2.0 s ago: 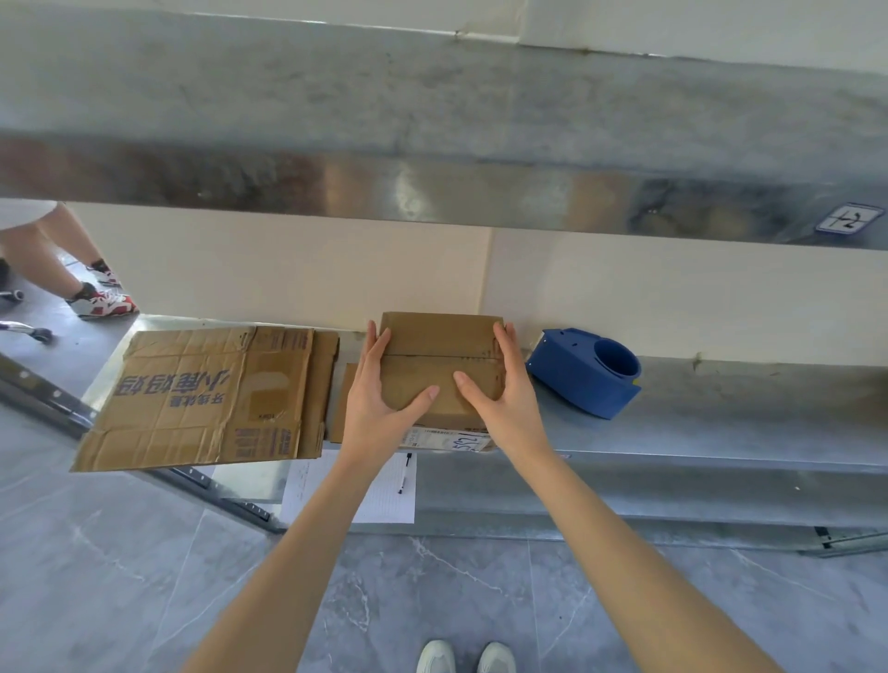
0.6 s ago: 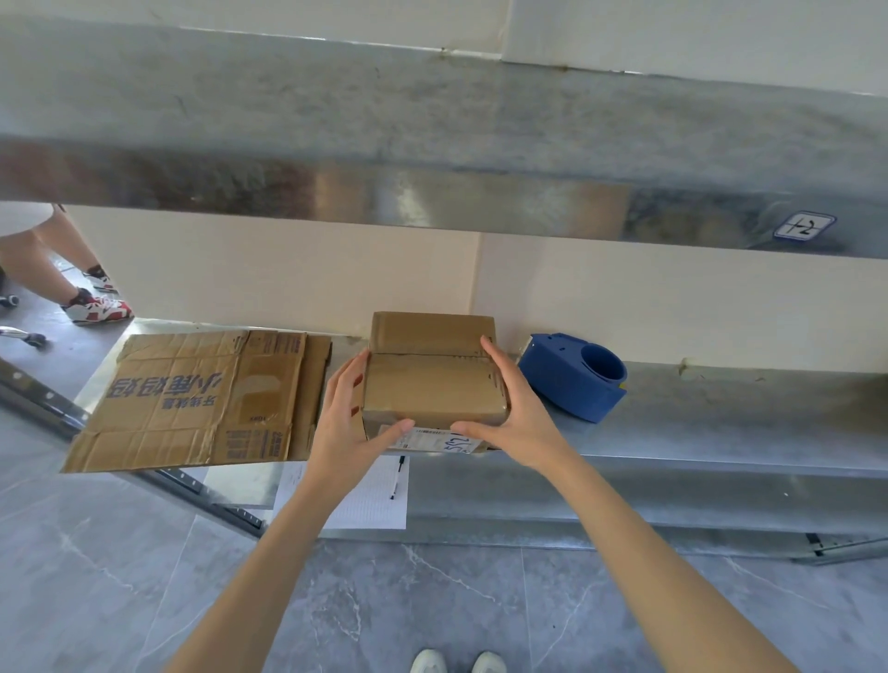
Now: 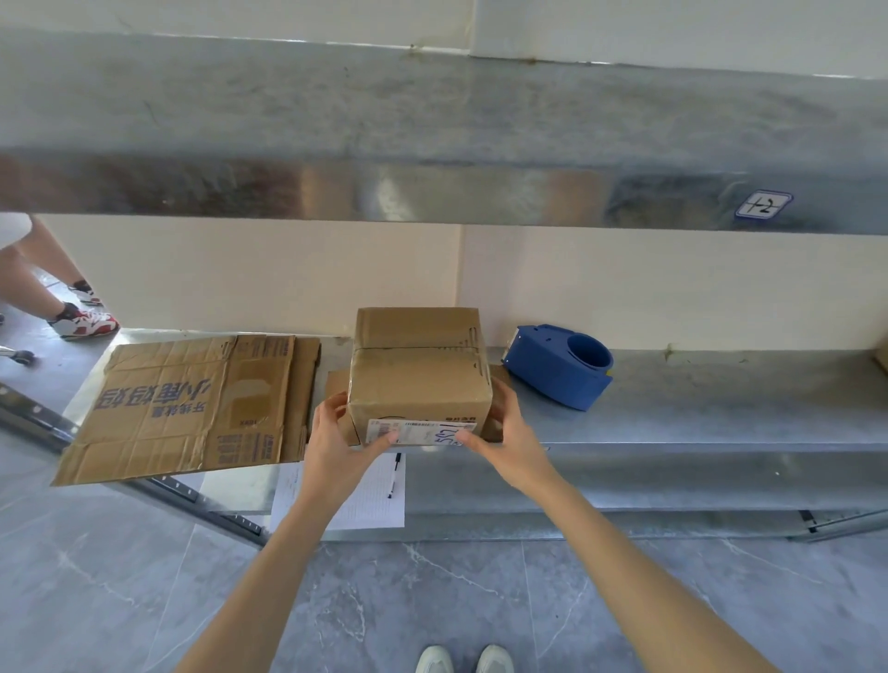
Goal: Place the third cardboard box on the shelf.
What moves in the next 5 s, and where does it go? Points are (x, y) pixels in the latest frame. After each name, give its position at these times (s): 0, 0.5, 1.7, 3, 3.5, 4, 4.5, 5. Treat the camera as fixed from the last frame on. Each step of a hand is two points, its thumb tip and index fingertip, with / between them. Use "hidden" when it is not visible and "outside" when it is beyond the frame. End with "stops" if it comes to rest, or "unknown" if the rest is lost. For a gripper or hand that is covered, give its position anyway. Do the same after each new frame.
small cardboard box with white shipping label: (419, 376) (421, 359) (425, 374) (425, 393) (429, 396) (433, 399) (431, 395) (419, 369)
left hand: (398, 432)/(354, 394) (392, 415)/(354, 378) (392, 434)/(349, 385) (382, 412)/(328, 375) (396, 452)/(344, 379) (403, 468)/(350, 385) (408, 464)/(359, 380) (397, 410)/(335, 340)
right hand: (452, 436)/(487, 376) (455, 427)/(487, 365) (465, 410)/(505, 341) (476, 366)/(508, 346) (481, 348)/(505, 341) (480, 340)/(499, 344) (484, 344)/(496, 335) (454, 380)/(481, 317)

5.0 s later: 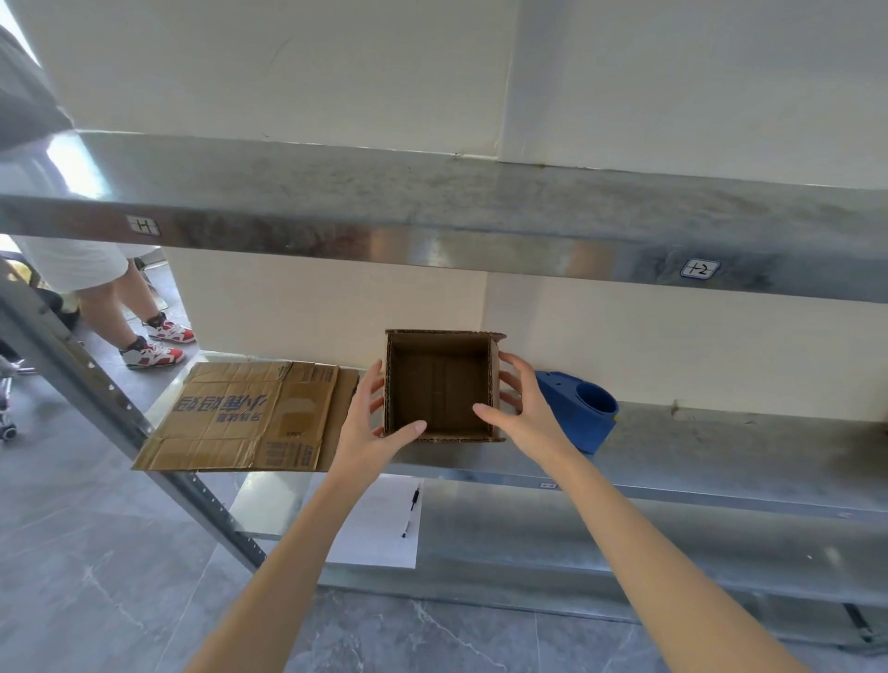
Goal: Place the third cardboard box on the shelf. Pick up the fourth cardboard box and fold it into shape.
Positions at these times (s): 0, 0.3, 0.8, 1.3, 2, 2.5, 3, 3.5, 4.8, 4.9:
small cardboard box with white shipping label: (443, 387) (444, 385) (448, 368) (559, 357) (821, 415) (841, 429) (843, 424) (870, 426) stops
left hand: (421, 422)/(377, 361) (425, 427)/(399, 360) (426, 399)/(397, 336) (573, 391)/(551, 315) outside outside outside (779, 407)/(737, 355) (247, 399)/(204, 368) (238, 400)/(197, 371)
right hand: (470, 402)/(497, 354) (476, 386)/(489, 341) (462, 398)/(491, 336) (621, 399)/(655, 334) outside outside outside (854, 394)/(838, 346) (328, 376)/(336, 337) (320, 380)/(329, 343)

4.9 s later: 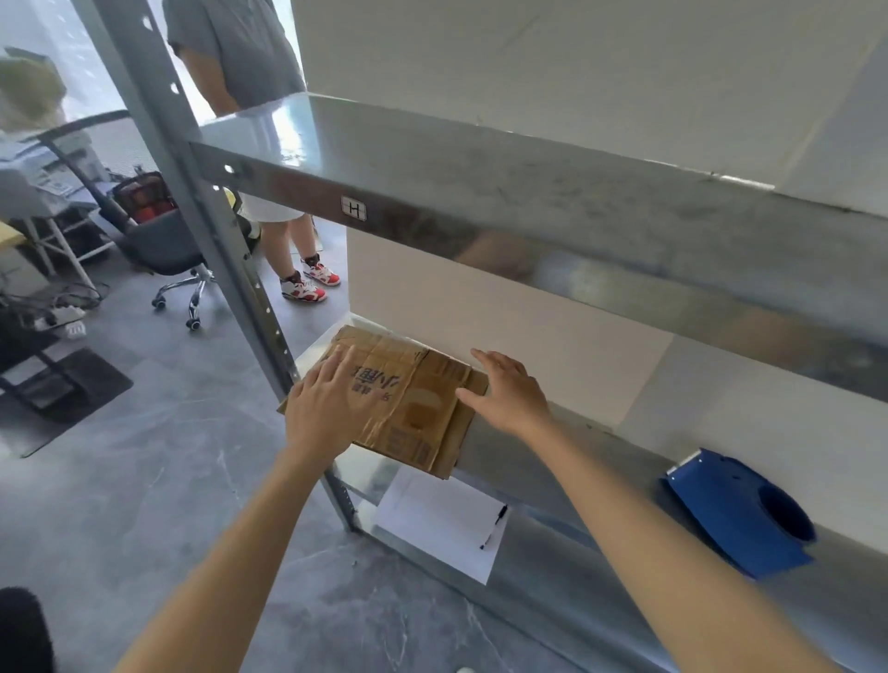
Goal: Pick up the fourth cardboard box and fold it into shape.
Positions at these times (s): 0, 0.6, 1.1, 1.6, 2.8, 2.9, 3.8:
cardboard box with blue Chinese lettering: (388, 397) (380, 392) (379, 373) (472, 377) (587, 443) stops
left hand: (379, 384)/(350, 344) (354, 376)/(335, 340) (361, 359)/(340, 322) (459, 374)/(428, 305) (550, 428)/(542, 397) (549, 414)/(545, 397) (546, 411)/(554, 383)
right hand: (458, 386)/(474, 347) (412, 406)/(455, 382) (402, 374)/(454, 360) (507, 415)/(581, 373) (632, 462)/(638, 428) (645, 450)/(634, 436) (635, 443)/(645, 420)

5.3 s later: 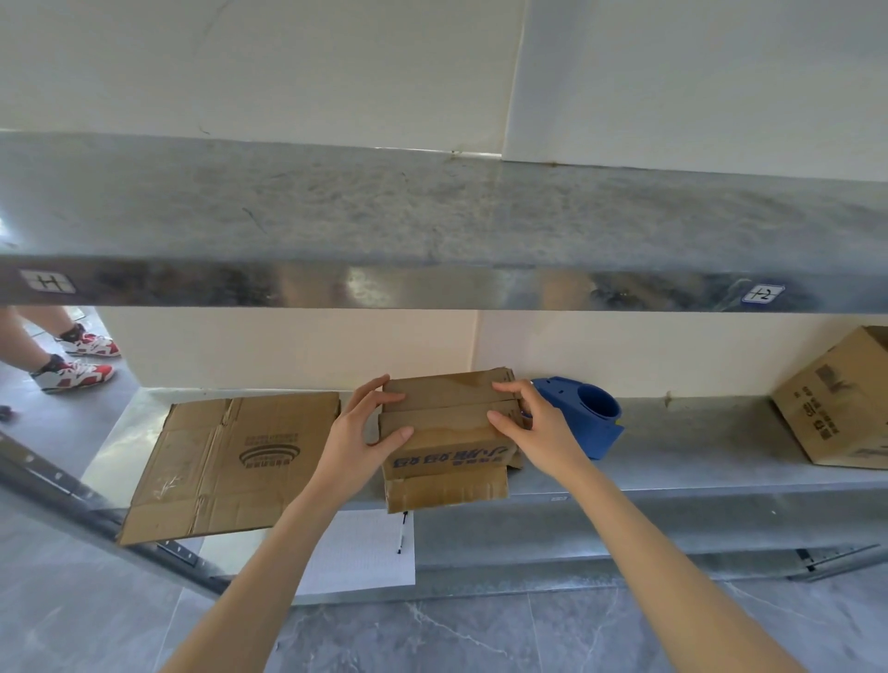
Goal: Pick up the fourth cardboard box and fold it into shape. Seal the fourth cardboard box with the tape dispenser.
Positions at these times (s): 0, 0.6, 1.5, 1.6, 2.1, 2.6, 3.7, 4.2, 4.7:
cardboard box with blue Chinese lettering: (447, 437) (446, 451) (447, 429) (447, 430) (441, 432) (446, 431) (446, 431) (455, 430) (462, 427)
left hand: (409, 428)/(404, 399) (410, 436)/(404, 409) (416, 415)/(410, 389) (416, 416)/(410, 391) (415, 415)/(408, 391) (434, 417)/(428, 383) (441, 422)/(427, 383) (439, 423)/(428, 392) (439, 423)/(429, 393)
right hand: (488, 412)/(491, 388) (486, 423)/(487, 398) (485, 409)/(489, 388) (484, 411)/(489, 389) (460, 411)/(461, 382) (456, 414)/(457, 381) (451, 419)/(458, 380) (528, 391)/(534, 367) (559, 429)/(563, 384)

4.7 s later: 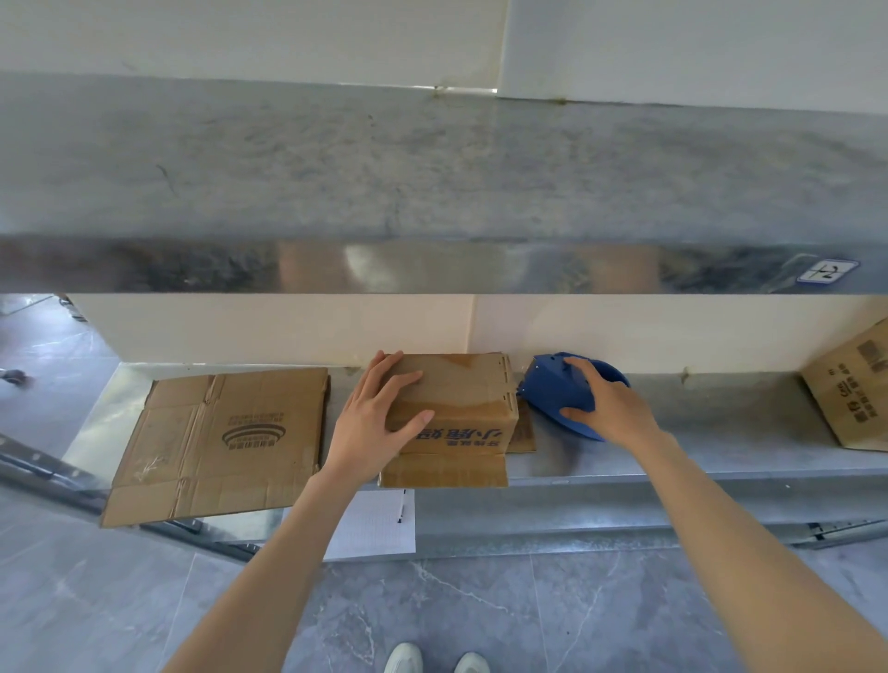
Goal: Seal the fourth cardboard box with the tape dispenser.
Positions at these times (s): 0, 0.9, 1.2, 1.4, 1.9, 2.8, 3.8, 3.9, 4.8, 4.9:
cardboard box with blue Chinese lettering: (450, 418) (451, 418) (449, 423) (443, 426) (429, 433) (425, 435) (425, 435) (425, 435) (431, 441) (431, 441)
blue tape dispenser: (574, 394) (578, 400) (591, 378) (552, 363) (453, 370) (446, 385) (477, 404) (477, 408) (465, 413) (464, 414)
left hand: (429, 407)/(420, 373) (409, 401)/(418, 372) (409, 402)/(409, 373) (398, 393)/(403, 363) (397, 399)/(397, 377) (389, 361)/(405, 329) (356, 364)/(370, 337) (367, 384)/(370, 335) (380, 396)/(383, 347) (378, 396)/(380, 347)
right hand: (563, 408)/(569, 360) (561, 408)/(566, 362) (578, 383)/(589, 335) (541, 370)/(549, 319) (448, 378)/(443, 321) (446, 414)/(421, 355) (478, 417)/(453, 356) (479, 420)/(455, 357) (453, 410)/(430, 361) (449, 408)/(426, 360)

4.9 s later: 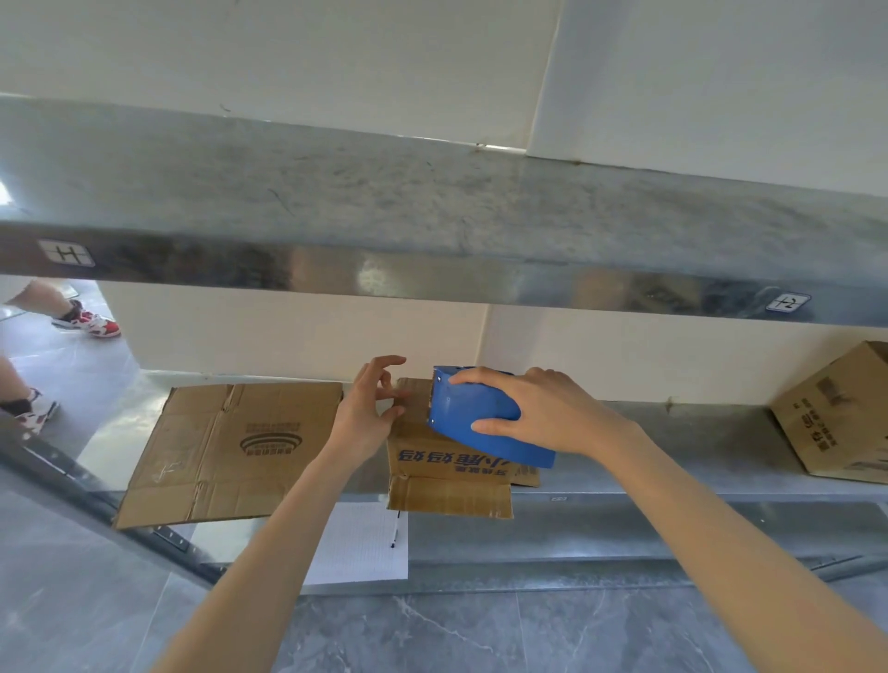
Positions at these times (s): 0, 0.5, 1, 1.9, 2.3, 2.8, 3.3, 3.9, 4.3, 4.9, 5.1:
cardboard box with blue Chinese lettering: (451, 447) (451, 447) (454, 446) (454, 446) (453, 446) (455, 441) (458, 443) (463, 440) (473, 439) stops
blue tape dispenser: (493, 415) (487, 416) (488, 414) (487, 411) (486, 411) (486, 410) (485, 414) (563, 414) (602, 421) (616, 414) (614, 420)
left hand: (397, 407)/(403, 361) (397, 410)/(400, 364) (378, 390)/(380, 369) (381, 404)/(384, 385) (390, 419)/(378, 405) (424, 448)/(428, 375) (458, 448)/(440, 374) (453, 448)/(438, 372) (456, 446)/(446, 370) (453, 454)/(453, 373) (453, 454)/(451, 372)
right hand: (472, 415)/(452, 371) (463, 413)/(444, 375) (464, 412)/(447, 374) (464, 406)/(448, 374) (462, 408)/(447, 374) (463, 408)/(447, 374) (459, 413)/(445, 368) (539, 409)/(523, 368) (578, 422)/(561, 374) (596, 418)/(572, 368) (592, 426)/(571, 376)

